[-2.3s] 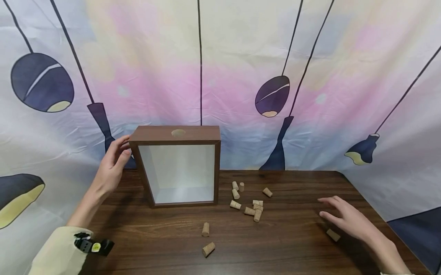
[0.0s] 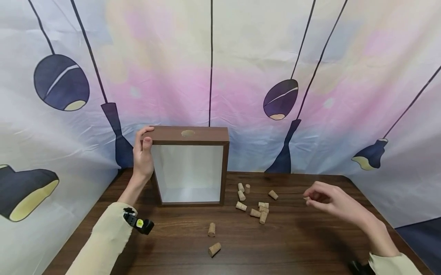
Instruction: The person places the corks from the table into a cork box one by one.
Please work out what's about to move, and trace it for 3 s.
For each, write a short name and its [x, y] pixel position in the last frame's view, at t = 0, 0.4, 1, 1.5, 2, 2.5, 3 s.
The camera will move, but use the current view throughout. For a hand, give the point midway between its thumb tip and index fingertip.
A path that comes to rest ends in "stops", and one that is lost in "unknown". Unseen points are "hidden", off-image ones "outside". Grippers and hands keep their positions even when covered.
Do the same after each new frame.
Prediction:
brown cork: [307, 199] [292, 186] [269, 173] [253, 158] [235, 139] [214, 131] [193, 127]
right hand: [301, 201] [288, 188] [267, 173] [247, 161] [228, 144] [207, 133] [186, 127]

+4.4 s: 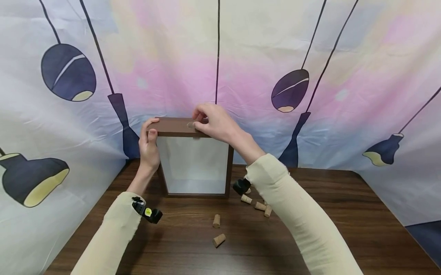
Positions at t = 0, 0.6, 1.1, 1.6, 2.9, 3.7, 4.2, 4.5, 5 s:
brown cork: [196, 137] [175, 183] stops
brown cork: [216, 221] [216, 221] [216, 221] [216, 221] [216, 221] [217, 221] [215, 218] [213, 213] [210, 203]
right hand: [187, 122] [202, 124] [206, 137] [205, 160] [206, 217] [208, 226] [207, 221] [206, 216] [202, 206]

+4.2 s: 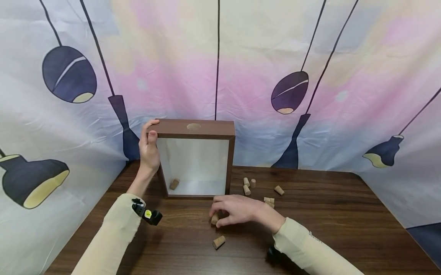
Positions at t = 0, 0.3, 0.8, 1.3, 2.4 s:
brown cork: [215, 219] [213, 214] [209, 205] [203, 187] [190, 133]
right hand: [207, 223] [205, 217] [202, 208] [196, 192] [182, 137]

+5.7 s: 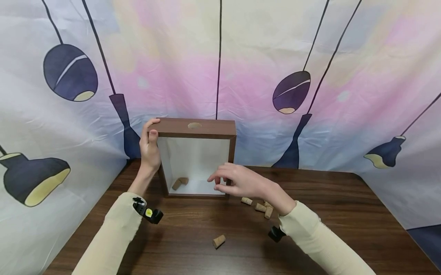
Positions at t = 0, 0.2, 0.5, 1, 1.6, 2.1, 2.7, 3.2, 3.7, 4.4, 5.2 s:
brown cork: [219, 241] [219, 241] [219, 241] [219, 241] [218, 239] [218, 233] [220, 217] [216, 204] [212, 189] [206, 162] [194, 123]
right hand: [207, 185] [206, 194] [208, 207] [206, 228] [209, 244] [209, 238] [211, 219] [208, 207] [204, 192] [197, 163] [187, 125]

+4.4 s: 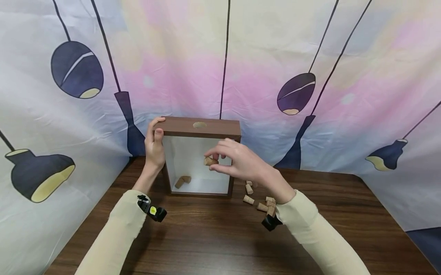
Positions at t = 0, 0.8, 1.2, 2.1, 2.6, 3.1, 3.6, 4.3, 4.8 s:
brown cork: [210, 161] [199, 123] [195, 121] [223, 189] stops
right hand: [202, 163] [193, 124] [189, 121] [225, 115] [251, 134] [257, 157] [261, 176] [267, 196] [267, 200]

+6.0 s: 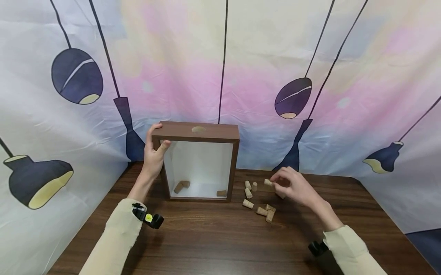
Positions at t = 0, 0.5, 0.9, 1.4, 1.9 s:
pale cork: [269, 183] [268, 170] [267, 157] [253, 137] [227, 125]
right hand: [267, 184] [266, 171] [266, 158] [254, 138] [227, 124]

